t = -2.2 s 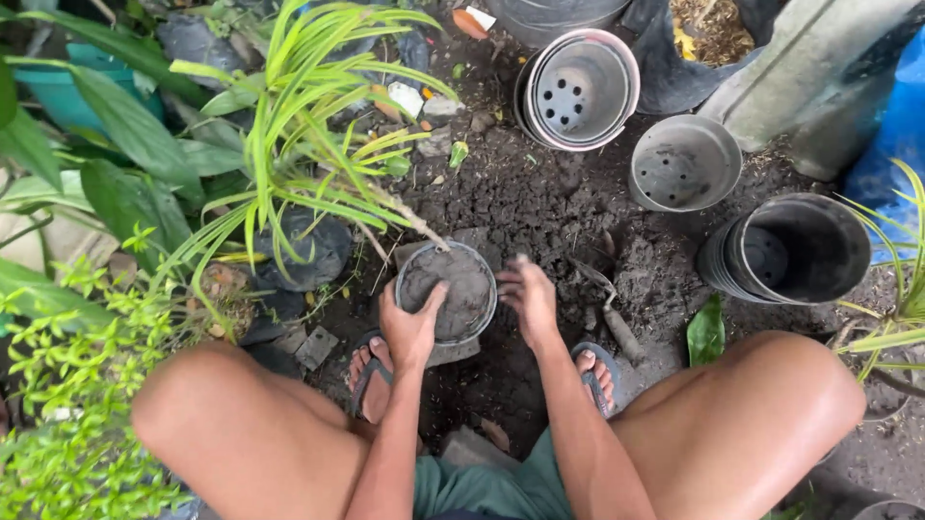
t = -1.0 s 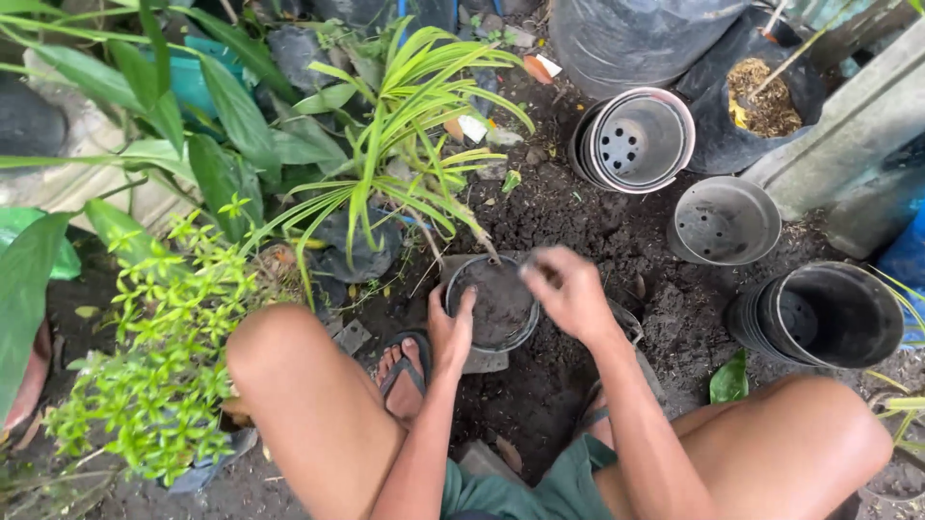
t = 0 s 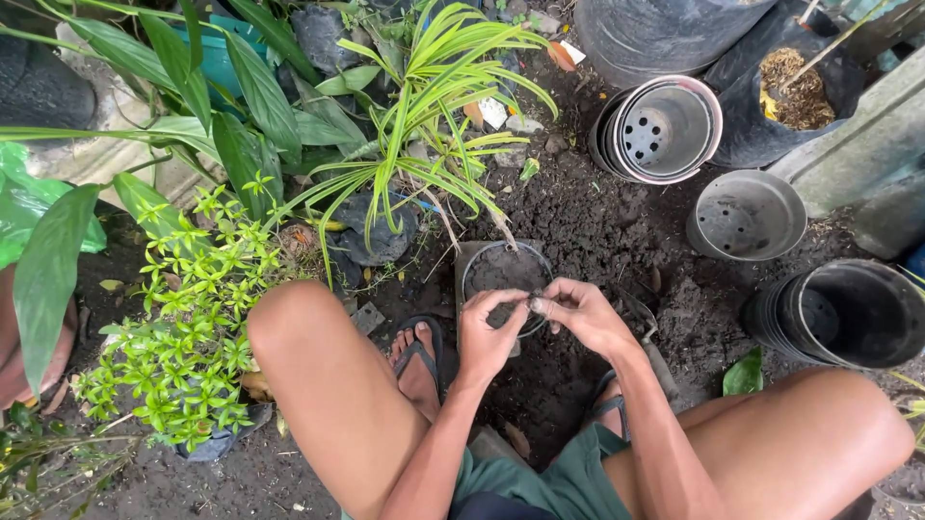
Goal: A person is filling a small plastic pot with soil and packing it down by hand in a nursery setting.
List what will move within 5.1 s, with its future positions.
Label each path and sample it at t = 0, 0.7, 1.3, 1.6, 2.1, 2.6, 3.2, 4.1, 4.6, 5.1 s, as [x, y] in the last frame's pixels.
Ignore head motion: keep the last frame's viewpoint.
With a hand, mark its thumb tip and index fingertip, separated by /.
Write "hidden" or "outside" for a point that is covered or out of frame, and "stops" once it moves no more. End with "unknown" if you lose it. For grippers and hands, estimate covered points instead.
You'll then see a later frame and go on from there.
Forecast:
left hand: [526, 304]/[530, 294] [480, 283]/[479, 283] [530, 325]/[480, 261] [524, 325]/[478, 260] [516, 323]/[480, 269] [516, 314]/[480, 269] [495, 309]/[461, 267] [490, 278]/[470, 260] [474, 275]/[466, 261] [486, 260]/[477, 253]
right hand: [534, 304]/[541, 310] [544, 309]/[544, 301] [536, 309]/[559, 292] [534, 313]/[543, 294] [533, 314]/[550, 294] [530, 318]/[555, 296] [522, 310]/[540, 296] [522, 283]/[549, 283] [521, 283]/[546, 280] [520, 267]/[534, 263]

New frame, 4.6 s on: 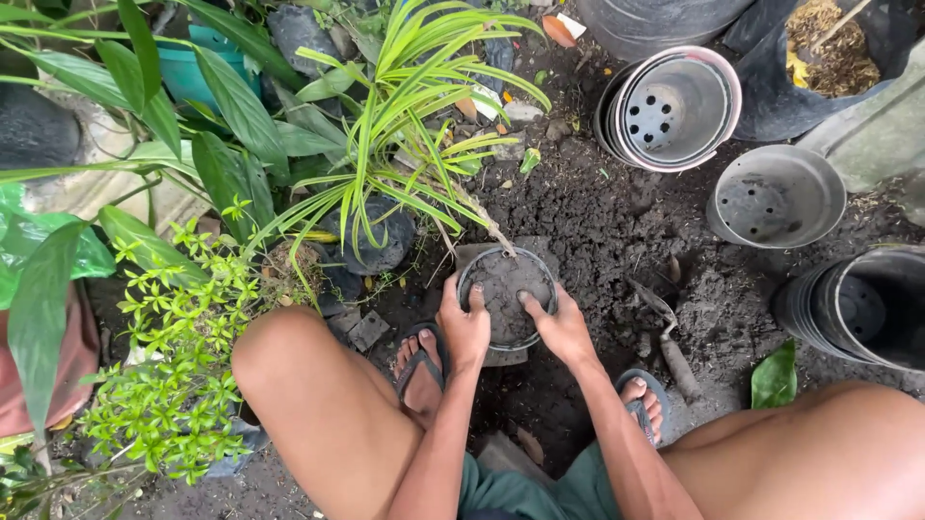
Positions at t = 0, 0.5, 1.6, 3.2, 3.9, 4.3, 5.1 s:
left hand: [473, 283]/[464, 268] [486, 266]/[477, 257] [494, 289]/[479, 256] [493, 261]/[489, 253] [470, 265]/[478, 256] [468, 265]/[478, 259] [478, 261]/[478, 259]
right hand: [522, 291]/[551, 283] [521, 272]/[538, 265] [510, 288]/[529, 265] [889, 28]/[904, 30] [542, 268]/[525, 258] [538, 290]/[508, 285] [622, 285]/[626, 278]

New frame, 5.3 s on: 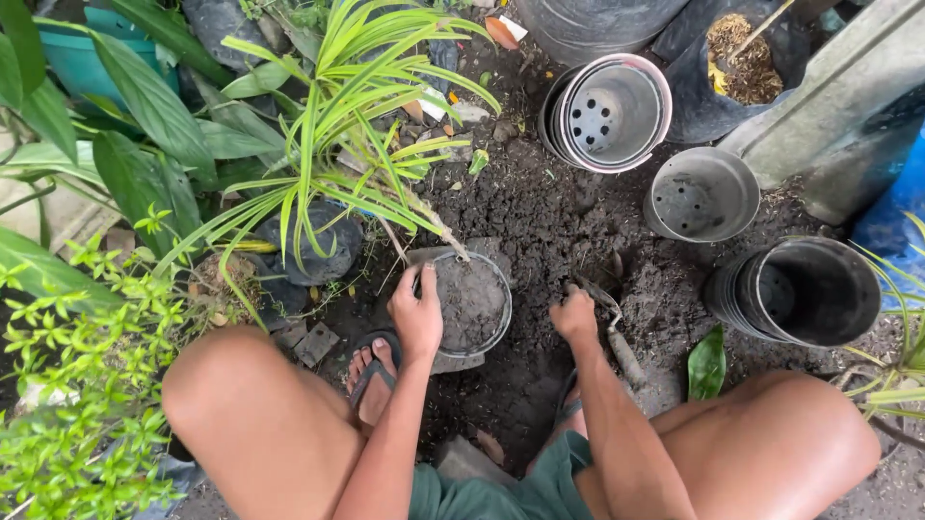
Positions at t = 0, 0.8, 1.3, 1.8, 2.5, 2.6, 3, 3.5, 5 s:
left hand: [430, 268]/[430, 266] [424, 277]/[426, 276] [426, 274]/[427, 274] [427, 273]/[428, 272] [430, 269]/[433, 268] [429, 268]/[432, 266] [427, 270]/[428, 270] [404, 272]/[425, 269] [461, 279]/[449, 277]
right hand: [560, 303]/[569, 286] [508, 262]/[564, 240] [511, 261]/[554, 242] [513, 269]/[544, 252] [521, 268]/[542, 257] [523, 271]/[542, 262] [567, 289]/[566, 301] [499, 289]/[498, 286] [498, 306]/[482, 284]

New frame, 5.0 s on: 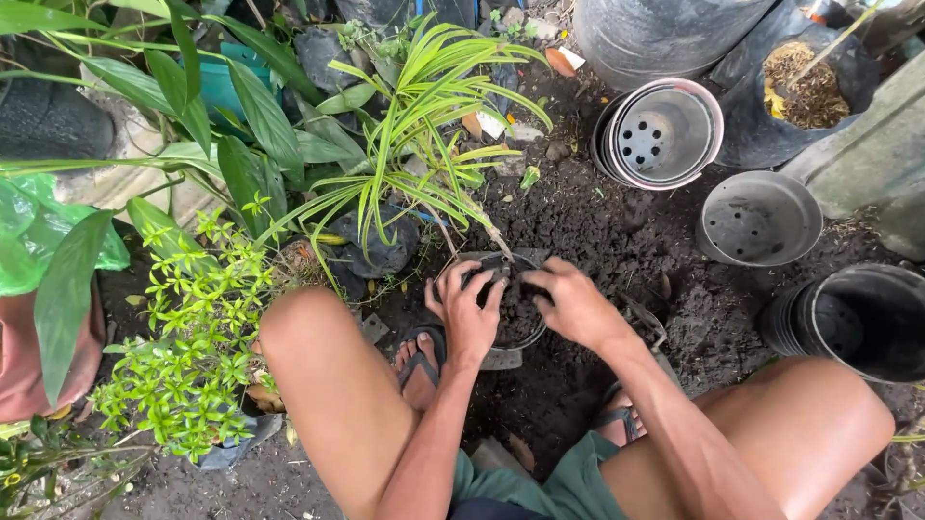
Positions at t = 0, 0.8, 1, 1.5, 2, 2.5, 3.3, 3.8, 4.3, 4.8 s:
left hand: [504, 282]/[494, 280] [513, 288]/[471, 247] [510, 297]/[479, 253] [506, 299]/[482, 253] [484, 279]/[478, 256] [473, 291]/[465, 277] [494, 303]/[458, 272] [485, 315]/[462, 288] [509, 315]/[456, 284] [523, 326]/[458, 281]
right hand: [537, 309]/[523, 288] [519, 298]/[550, 285] [526, 284]/[545, 291] [517, 282]/[536, 263] [513, 275]/[531, 262] [507, 290]/[533, 261] [517, 310]/[535, 261] [510, 327]/[538, 265] [519, 324]/[539, 264] [523, 323]/[540, 266]

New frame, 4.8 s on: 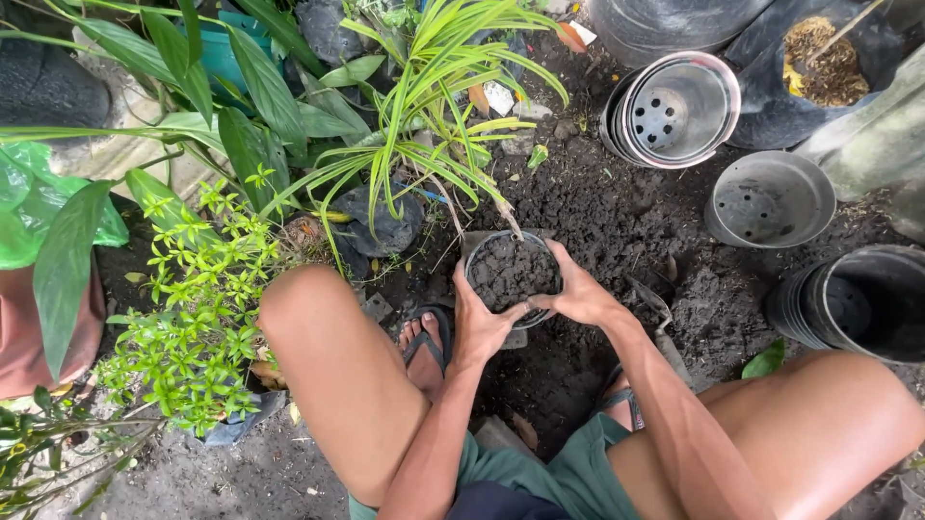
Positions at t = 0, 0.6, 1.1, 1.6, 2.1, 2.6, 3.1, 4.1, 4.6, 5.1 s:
left hand: [530, 301]/[464, 256] [522, 288]/[461, 255] [518, 286]/[463, 258] [520, 282]/[465, 254] [525, 264]/[493, 228] [522, 260]/[496, 233] [517, 250]/[495, 233] [501, 250]/[497, 231] [501, 251]/[491, 237] [506, 251]/[496, 228]
right hand: [529, 299]/[547, 242] [538, 293]/[545, 240] [545, 295]/[548, 241] [544, 270]/[548, 244] [540, 257]/[539, 245] [529, 256]/[536, 239] [524, 255]/[549, 246] [523, 247]/[527, 254] [523, 243]/[518, 253] [509, 258]/[516, 247]

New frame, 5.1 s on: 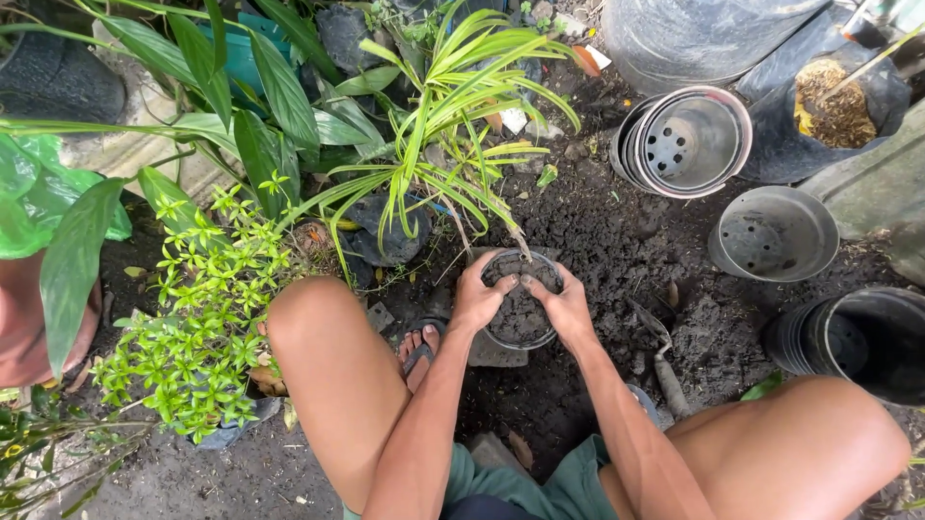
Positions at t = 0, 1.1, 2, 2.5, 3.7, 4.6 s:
left hand: [515, 272]/[506, 247] [498, 284]/[486, 260] [512, 291]/[489, 264] [506, 300]/[491, 267] [520, 300]/[490, 264] [521, 311]/[478, 273]
right hand: [519, 279]/[525, 268] [533, 285]/[539, 261] [514, 280]/[542, 268] [544, 301]/[556, 277] [532, 294]/[550, 272] [539, 294]/[552, 279]

